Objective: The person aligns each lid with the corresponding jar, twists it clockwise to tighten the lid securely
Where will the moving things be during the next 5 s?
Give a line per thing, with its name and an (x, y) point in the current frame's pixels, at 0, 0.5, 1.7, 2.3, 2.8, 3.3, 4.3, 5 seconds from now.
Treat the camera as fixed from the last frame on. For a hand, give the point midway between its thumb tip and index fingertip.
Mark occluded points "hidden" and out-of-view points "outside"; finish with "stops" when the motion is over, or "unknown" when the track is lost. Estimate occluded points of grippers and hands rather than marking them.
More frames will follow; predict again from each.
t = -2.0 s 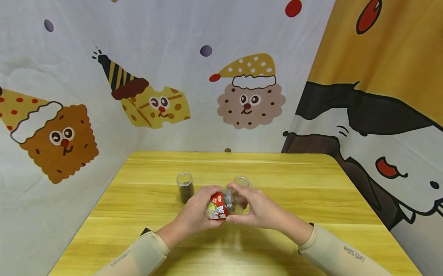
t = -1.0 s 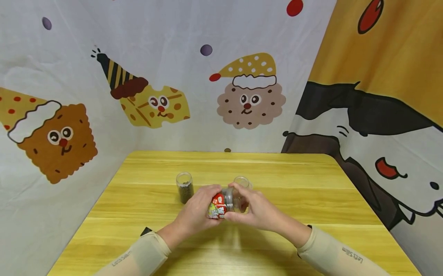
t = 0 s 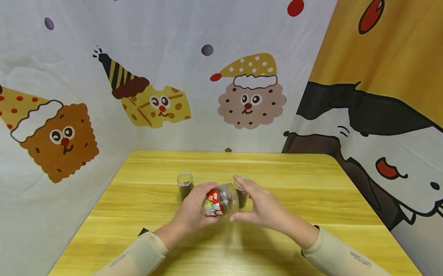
right hand: (232, 198) (230, 208) (228, 205) (229, 202) stops

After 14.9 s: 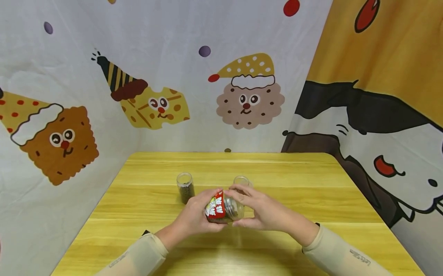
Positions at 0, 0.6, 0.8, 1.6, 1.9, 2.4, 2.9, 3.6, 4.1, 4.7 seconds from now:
clear plastic lid: (235, 205) (234, 204) (234, 203) (234, 203) (233, 202) (226, 201) stops
right hand: (230, 209) (229, 208) (228, 207) (228, 205) (229, 205) (231, 202) (232, 202) (233, 203) (234, 204) (239, 204)

